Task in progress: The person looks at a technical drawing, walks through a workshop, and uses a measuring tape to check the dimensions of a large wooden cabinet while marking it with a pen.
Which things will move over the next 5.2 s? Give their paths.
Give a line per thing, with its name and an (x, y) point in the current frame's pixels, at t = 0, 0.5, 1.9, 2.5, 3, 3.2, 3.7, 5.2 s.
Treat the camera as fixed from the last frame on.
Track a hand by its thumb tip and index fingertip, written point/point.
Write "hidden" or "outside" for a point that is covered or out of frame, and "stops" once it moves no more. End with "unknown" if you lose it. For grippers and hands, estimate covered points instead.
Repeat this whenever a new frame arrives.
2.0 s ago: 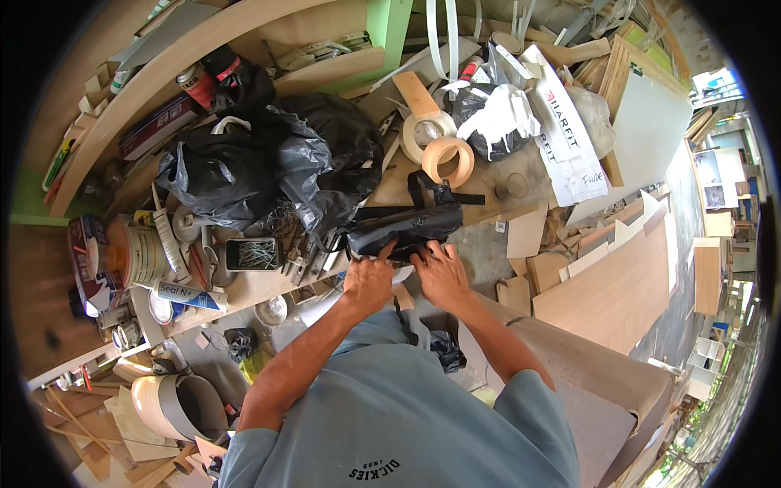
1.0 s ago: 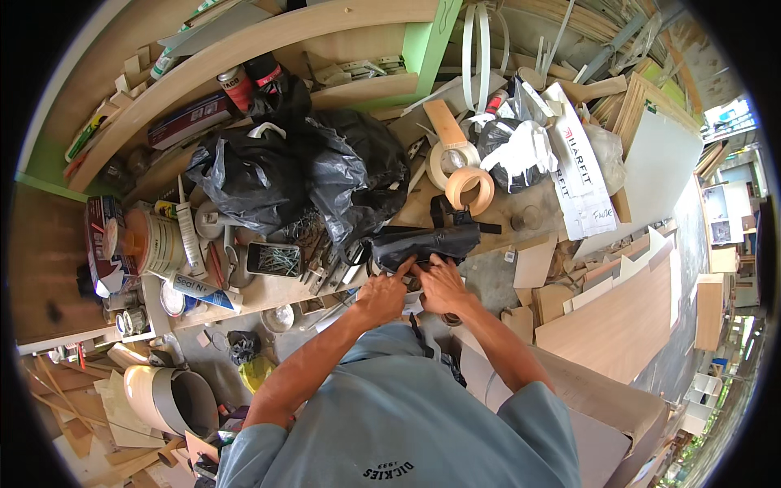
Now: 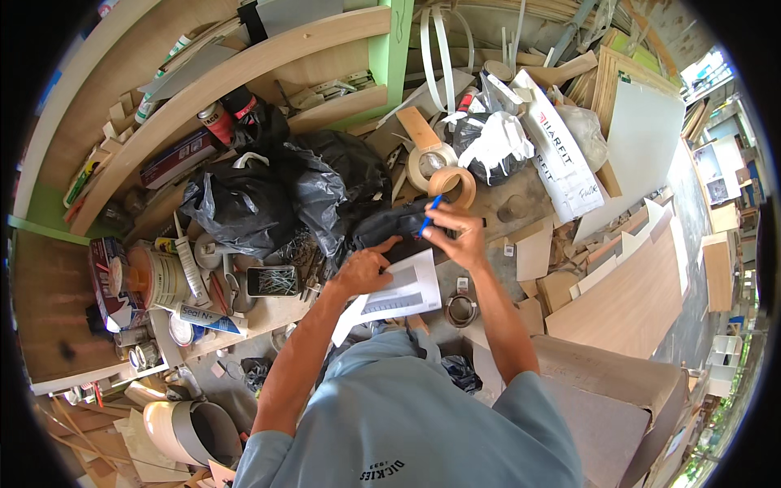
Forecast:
technical drawing sheet: (393, 293) (396, 280) (423, 421) outside (571, 472) (592, 469) (612, 463) (686, 395)
blue pen: (431, 215) (447, 207) (381, 485) outside outside outside outside (667, 436)
black and yellow tape measure: hidden (369, 275) (387, 414) (530, 477) (584, 454) (611, 449) (608, 458) (680, 402)
left hand: (385, 279)/(386, 274) (375, 278)/(375, 273) (398, 422)/(398, 417) (528, 485)/(528, 483) (583, 460)/(579, 460) (609, 455)/(606, 455) (617, 454)/(614, 452) (685, 396)/(684, 394)
right hand: (426, 232)/(429, 213) (445, 215)/(448, 203) (381, 480)/(377, 480) outside/(390, 486) outside outside outside (670, 428)/(669, 428)

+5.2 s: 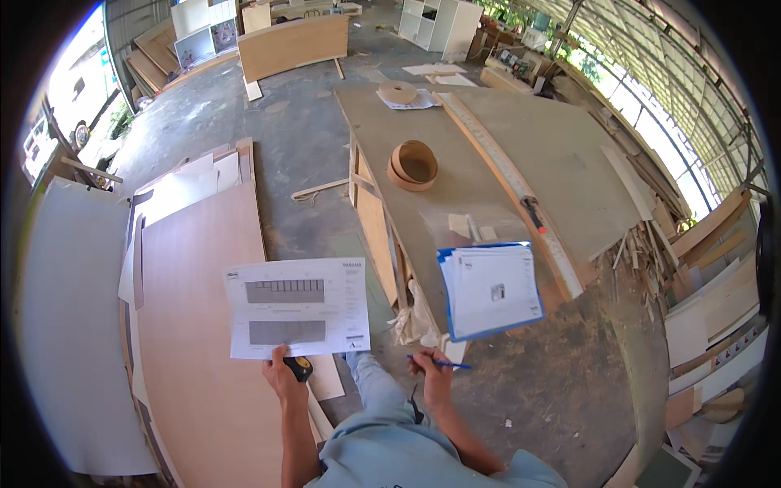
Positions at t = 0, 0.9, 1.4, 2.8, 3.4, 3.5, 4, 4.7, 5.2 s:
technical drawing sheet: (298, 307) (249, 136) (305, 67) (378, 13) (384, 8) (385, 6) (387, 3) (376, 2) outside
blue pen: (444, 364) (334, 110) (343, 78) (388, 14) (398, 7) (399, 5) (398, 3) (389, 0) outside
black and yellow tape measure: (299, 367) (238, 153) (292, 72) (362, 24) (371, 9) (374, 7) (375, 6) (362, 5) outside
left hand: (281, 345)/(281, 342) (234, 142)/(233, 146) (294, 66)/(294, 68) (365, 22)/(365, 24) (371, 8)/(372, 9) (374, 6)/(375, 7) (375, 5)/(375, 6) (360, 4)/(361, 6) outside
right hand: (417, 352)/(415, 354) (318, 105)/(314, 109) (346, 72)/(336, 79) (388, 15)/(388, 12) (397, 8)/(396, 6) (398, 6)/(397, 5) (395, 3)/(396, 3) (385, 1)/(385, 1) outside

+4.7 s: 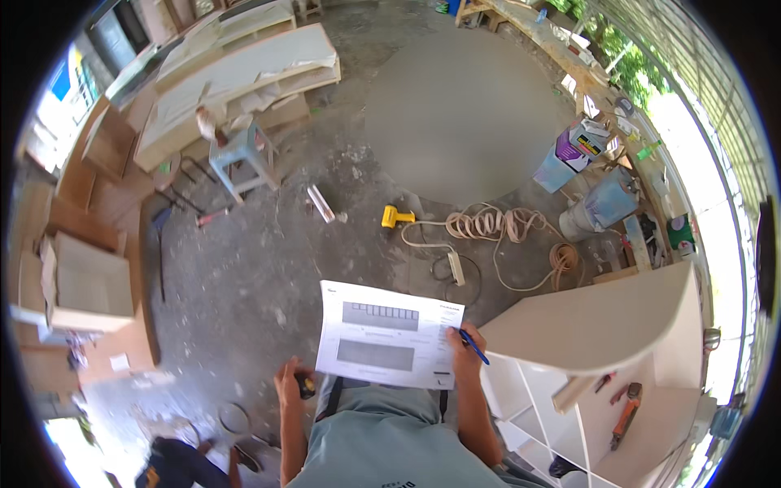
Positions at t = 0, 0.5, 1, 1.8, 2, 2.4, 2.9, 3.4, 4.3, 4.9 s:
technical drawing sheet: (388, 335) (379, 161) (368, 68) (395, 15) (376, 9) outside outside outside outside outside
blue pen: (472, 345) (449, 157) (408, 55) (421, 5) (412, 1) hidden hidden hidden outside hidden
black and yellow tape measure: (305, 384) (313, 161) (329, 74) (371, 12) (363, 5) outside outside outside outside outside
left hand: (294, 359)/(304, 364) (323, 142)/(329, 151) (332, 65)/(334, 70) (375, 8)/(375, 11) (364, 2)/(366, 5) outside outside outside outside outside
right hand: (448, 333)/(448, 332) (427, 149)/(428, 148) (398, 51)/(402, 54) (417, 3)/(419, 5) outside/(409, 1) (430, 39)/(430, 40) (420, 8)/(423, 11) outside outside outside

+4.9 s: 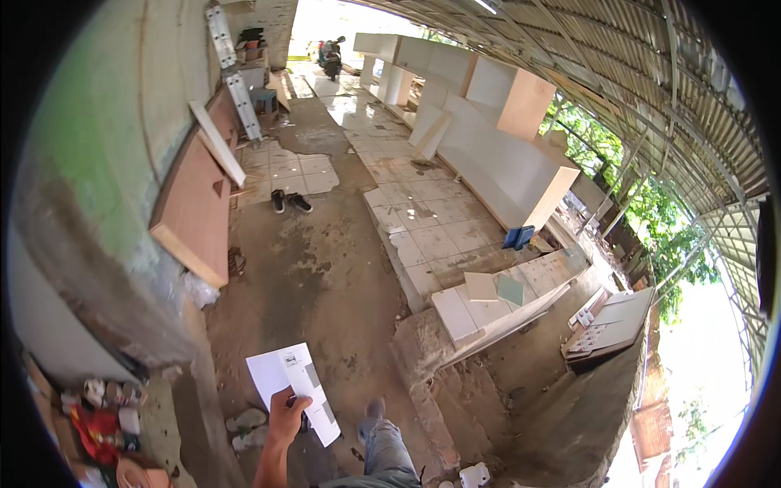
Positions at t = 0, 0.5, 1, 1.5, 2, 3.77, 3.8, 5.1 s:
technical drawing sheet: (293, 388) (350, 242) (357, 147) (388, 104) (418, 76) (489, 62) (489, 62) hidden
blue pen: hidden hidden hidden (429, 177) (433, 83) (521, 53) (525, 54) (551, 94)
black and yellow tape measure: (299, 415) (343, 247) (345, 143) (377, 95) (409, 56) (519, 55) (521, 55) (553, 94)
left hand: (307, 401)/(310, 391) (350, 234)/(352, 234) (351, 140)/(354, 142) (382, 95)/(386, 97) (413, 57)/(420, 56) (524, 49)/(524, 53) (525, 48)/(525, 52) (522, 80)/(518, 81)
right hand: outside (428, 305)/(429, 314) (410, 227)/(410, 231) (424, 170)/(422, 176) (434, 79)/(426, 80) (519, 55)/(525, 53) (522, 56)/(528, 53) (552, 93)/(552, 93)

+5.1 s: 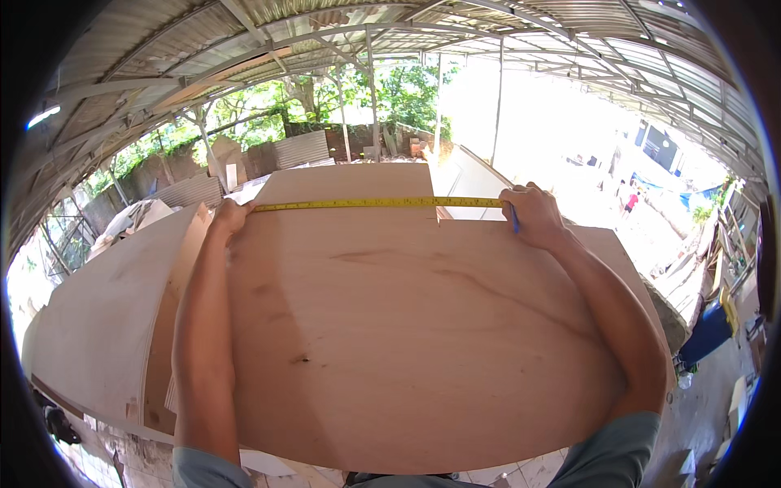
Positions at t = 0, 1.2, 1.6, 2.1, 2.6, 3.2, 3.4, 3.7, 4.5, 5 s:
technical drawing sheet: (386, 455) (386, 455) (386, 455) (386, 455) (386, 455) (386, 455) (386, 455) (386, 455) (386, 455) (394, 406)
blue pen: (514, 220) (513, 221) (510, 218) (511, 218) (511, 218) (512, 218) (513, 219) (505, 216) (537, 201) (704, 317)
black and yellow tape measure: (503, 204) (505, 206) (503, 204) (503, 204) (503, 204) (504, 204) (504, 204) (500, 203) (522, 199) (680, 305)
left hand: (252, 198)/(242, 210) (252, 205)/(246, 215) (247, 203)/(245, 213) (248, 203)/(246, 213) (247, 204)/(243, 213) (246, 206)/(242, 211) (247, 206)/(243, 211) (246, 206)/(239, 210) (352, 474)/(352, 474) (371, 421)/(374, 429)
right hand: (513, 210)/(509, 210) (516, 215)/(511, 216) (513, 209)/(509, 212) (515, 211)/(513, 215) (516, 211)/(512, 214) (516, 211)/(512, 213) (515, 210)/(512, 213) (510, 216)/(505, 213) (522, 196)/(526, 200) (681, 297)/(676, 292)

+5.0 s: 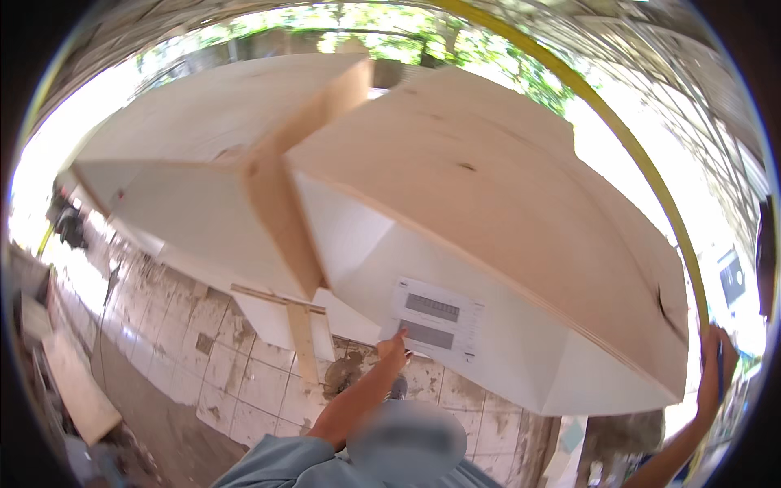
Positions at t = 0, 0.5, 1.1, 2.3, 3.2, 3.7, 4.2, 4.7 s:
technical drawing sheet: (433, 321) (374, 360) (208, 413) (104, 304) (69, 244) (54, 215) (61, 189) (66, 176)
blue pen: (720, 364) (576, 433) (304, 386) (117, 257) (83, 225) (75, 186) (72, 169) (69, 155)
black and yellow tape measure: (708, 342) (563, 418) (291, 386) (114, 259) (81, 224) (63, 183) (92, 161) (77, 157)
left hand: (404, 324)/(399, 335) (345, 370)/(329, 361) (202, 429)/(200, 423) (97, 301)/(96, 297) (72, 225)/(75, 228) (55, 192)/(58, 192) (62, 171)/(64, 171) (67, 164)/(69, 166)
right hand: (713, 332)/(708, 331) (559, 418)/(554, 411) (284, 386)/(287, 384) (111, 257)/(114, 257) (81, 223)/(82, 223) (77, 184)/(79, 181) unknown

